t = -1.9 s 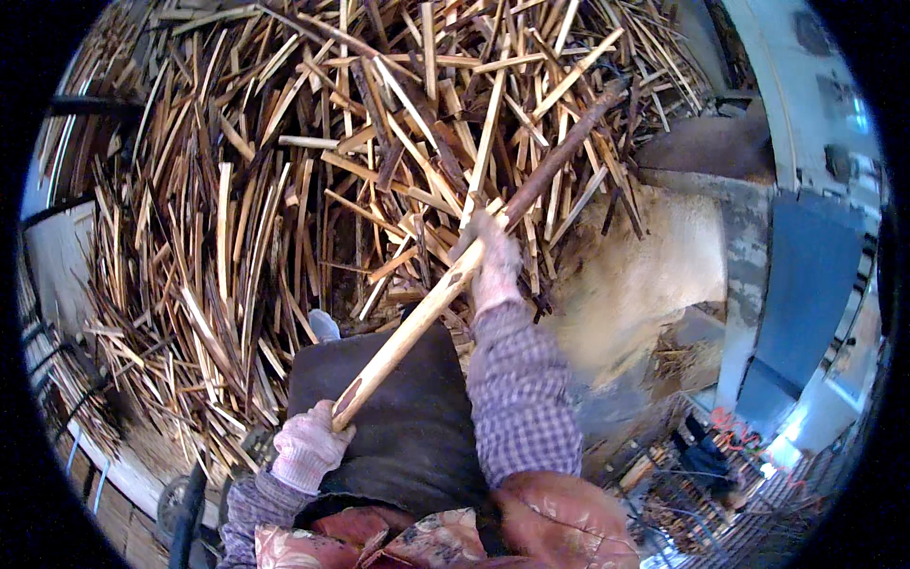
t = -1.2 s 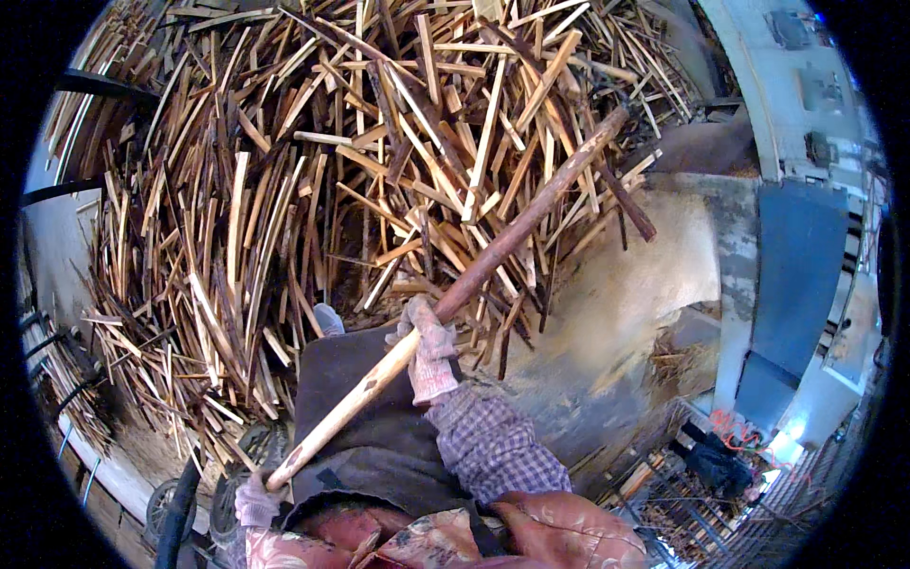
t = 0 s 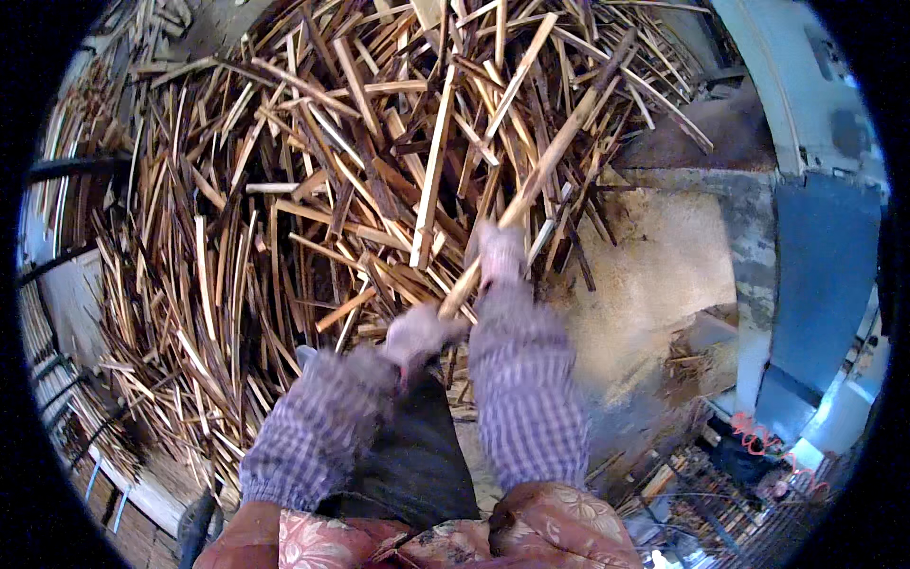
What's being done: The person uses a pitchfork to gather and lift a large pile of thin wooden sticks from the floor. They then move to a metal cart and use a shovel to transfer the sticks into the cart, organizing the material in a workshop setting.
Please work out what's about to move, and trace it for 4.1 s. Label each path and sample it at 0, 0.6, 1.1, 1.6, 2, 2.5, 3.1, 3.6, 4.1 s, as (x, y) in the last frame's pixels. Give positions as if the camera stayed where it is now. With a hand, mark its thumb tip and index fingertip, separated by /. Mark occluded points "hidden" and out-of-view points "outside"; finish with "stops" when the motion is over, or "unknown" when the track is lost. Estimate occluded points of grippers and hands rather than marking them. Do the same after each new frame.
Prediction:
long wooden-handled pitchfork: (540, 174) (587, 159) (552, 287) (545, 211) (368, 355) (395, 310) (340, 418) (400, 352) (356, 388)
left hand: (471, 320)/(444, 322) (544, 300)/(545, 312) (455, 501)/(441, 504) (459, 373)/(471, 376) (299, 526)/(301, 527) (301, 496)/(294, 489) (248, 550)/(237, 537) (272, 511)/(256, 497) (269, 511)/(254, 504)
right hand: (490, 225)/(510, 227) (540, 215)/(545, 218) (464, 369)/(467, 377) (482, 254)/(478, 267) (284, 436)/(292, 454) (442, 207)/(446, 214) (328, 379)/(332, 383) (428, 289)/(426, 299) (443, 256)/(442, 269)

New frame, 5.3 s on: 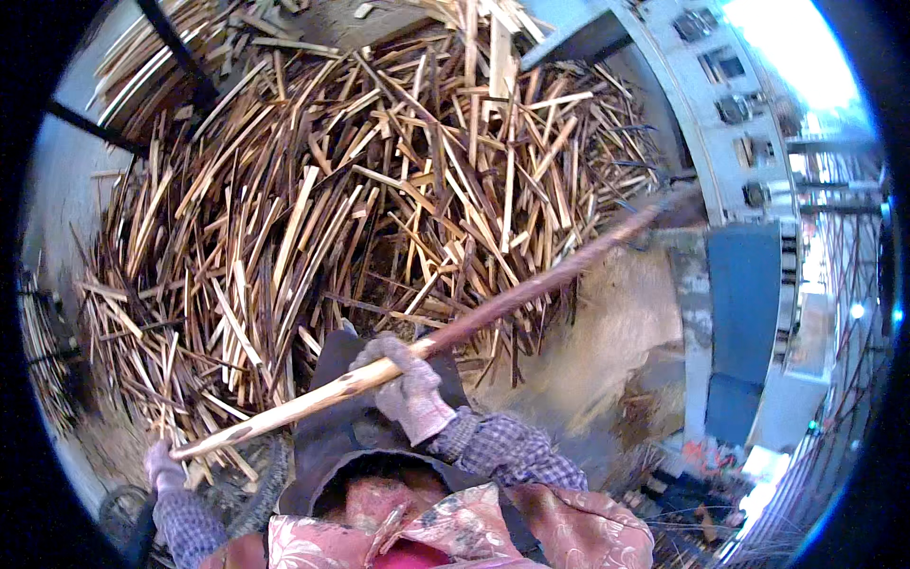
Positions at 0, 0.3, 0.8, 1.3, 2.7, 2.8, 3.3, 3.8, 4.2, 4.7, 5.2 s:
long wooden-handled pitchfork: (434, 343) (370, 322) (399, 347) (448, 347) (322, 451) (325, 458) (327, 481) (311, 455) (263, 425) (156, 426) (84, 415)
left hand: (176, 454)/(168, 444) (127, 467)/(114, 463) (160, 532)/(149, 527) outside unknown
right hand: (390, 343)/(382, 347) (347, 324)/(345, 324) (455, 288)/(456, 297) (505, 298)/(503, 314) (410, 269)/(406, 281) (406, 271)/(404, 285) (412, 278)/(408, 288) (402, 273)/(402, 286) (365, 266)/(369, 279) (216, 229)/(225, 247) (156, 229)/(155, 240)

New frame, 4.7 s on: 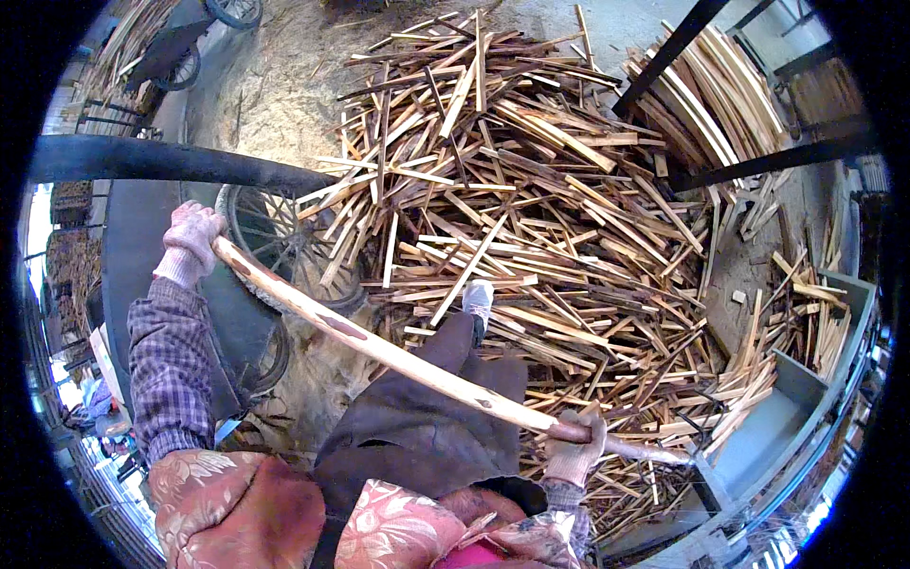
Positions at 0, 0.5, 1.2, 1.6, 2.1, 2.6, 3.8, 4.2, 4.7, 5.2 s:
long wooden-handled pitchfork: (455, 387) (455, 307) (498, 205) (426, 197) (228, 40) outside outside outside outside outside
left hand: (210, 252)/(220, 237) (137, 181)/(141, 161) (153, 181)/(158, 162) (142, 167)/(142, 158) (152, 105)/(149, 96) (117, 147)/(115, 141) outside outside (207, 29)/(208, 27) (174, 52)/(171, 54)
right hand: (603, 420)/(590, 429) (611, 346)/(604, 354) (668, 287)/(660, 301) (624, 240)/(612, 246) (507, 120)/(494, 130) outside outside outside outside/(299, 1) (294, 1)/(292, 7)

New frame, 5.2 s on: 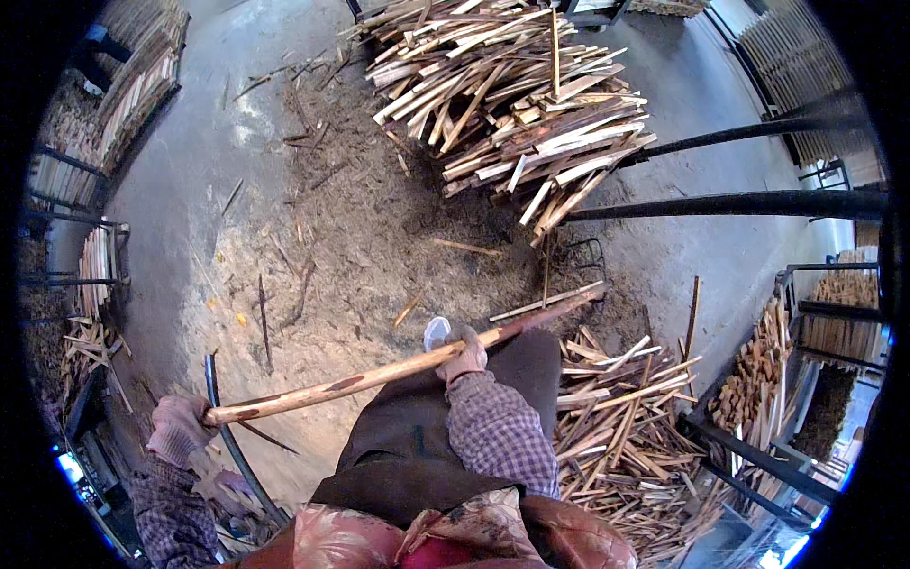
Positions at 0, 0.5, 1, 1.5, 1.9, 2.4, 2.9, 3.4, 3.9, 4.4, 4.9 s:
long wooden-handled pitchfork: (427, 360) (569, 314) (649, 305) (584, 249) (496, 202) (496, 202) (496, 202) hidden hidden hidden hidden
metal cart loaded with wooden sticks: (505, 107) (505, 107) (505, 107) (505, 107) (505, 107) (505, 107) (505, 107) (505, 107) (505, 107) outside outside
left hand: (216, 431)/(203, 420) (398, 368)/(384, 359) (529, 362)/(524, 345) (283, 267)/(277, 262) (215, 280)/(212, 284) (255, 175)/(249, 179) (206, 255)/(208, 271) (174, 100)/(172, 106) (206, 54)/(206, 62) (188, 80)/(187, 84) outside
right hand: (463, 329)/(454, 333) (561, 300)/(552, 306) (569, 342)/(563, 350) (531, 318)/(522, 324) (415, 358)/(413, 365) (436, 255)/(437, 253) (388, 110)/(395, 120) (291, 99)/(308, 105) (299, 24)/(320, 28) outside outside

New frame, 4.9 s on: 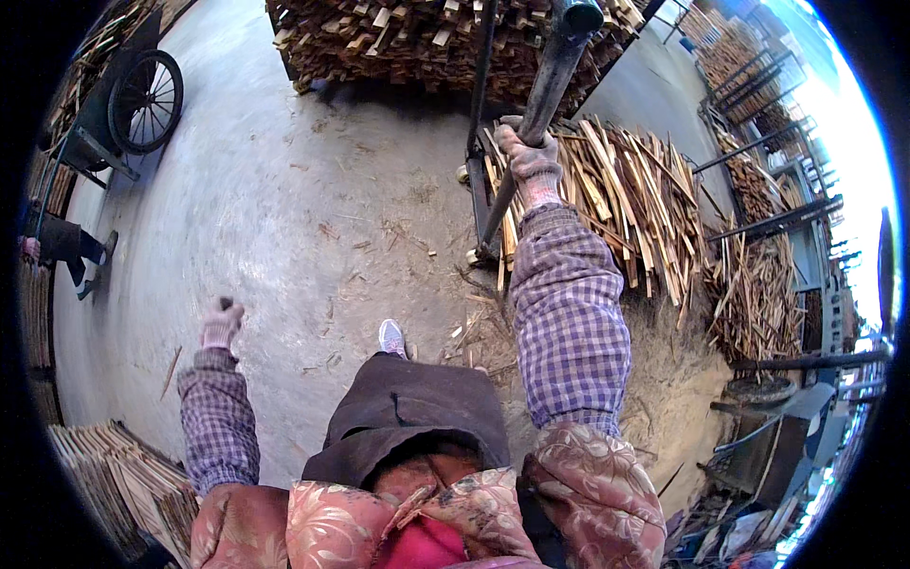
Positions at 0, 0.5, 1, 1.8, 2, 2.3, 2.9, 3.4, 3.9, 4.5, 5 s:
metal cart loaded with wooden sticks: (614, 206) (608, 194) (555, 151) (534, 219) (557, 233) (582, 244) (593, 175) (614, 130) (616, 101) (611, 127) (551, 195)
left hand: (244, 309)/(240, 307) (287, 345)/(279, 339) (322, 280)/(314, 271) (321, 404)/(311, 396) (340, 406)/(329, 396) (359, 373)/(347, 364) (440, 199)/(426, 157) (564, 52)/(568, 56) (575, 42)/(574, 45) (559, 40)/(560, 40) (475, 111)/(476, 109)
right hand: (528, 131)/(514, 121) (546, 150)/(524, 137) (548, 150)/(523, 146) (574, 160)/(551, 148) (591, 224)/(574, 203) (604, 293)/(607, 276) (623, 295)/(628, 280) (661, 287)/(673, 282) (678, 310)/(688, 305) (678, 321)/(686, 316) (604, 445)/(619, 430)

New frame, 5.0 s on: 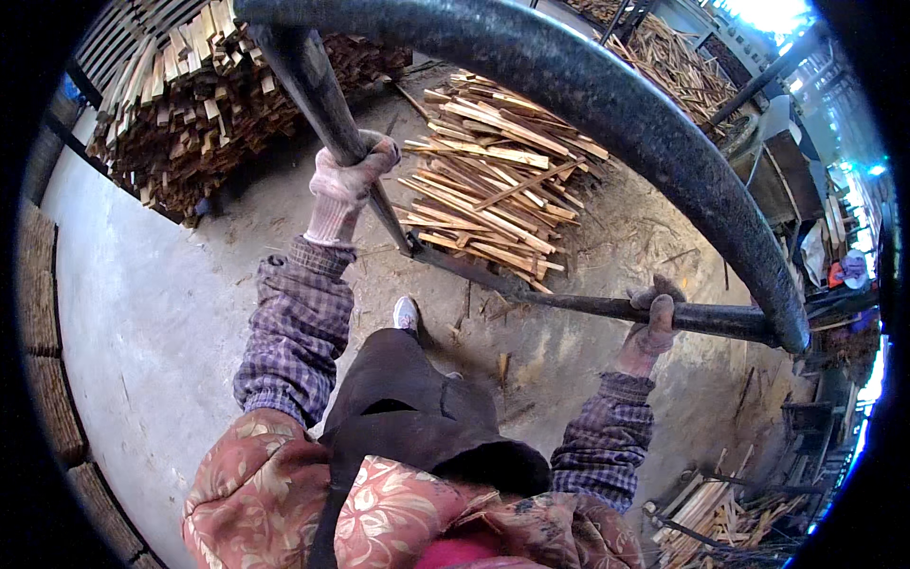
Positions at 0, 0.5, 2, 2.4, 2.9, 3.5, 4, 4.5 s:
metal cart loaded with wooden sticks: (498, 171) (456, 220) (540, 239) (500, 252) (558, 251) (566, 214) (545, 143) (555, 99)
left hand: (388, 151)/(386, 149) (398, 243)/(393, 230) (488, 124)/(485, 118) (440, 137)/(436, 131) (441, 101)/(444, 87) (491, 62)/(492, 55) (469, 29)/(488, 30) (488, 30)/(496, 26)
right hand: (664, 299)/(662, 282) (671, 351)/(669, 335) (701, 223)/(697, 225) (692, 254)/(687, 238) (700, 234)/(701, 224) (701, 195)/(700, 191) (686, 169)/(683, 169) (681, 139)/(676, 145)

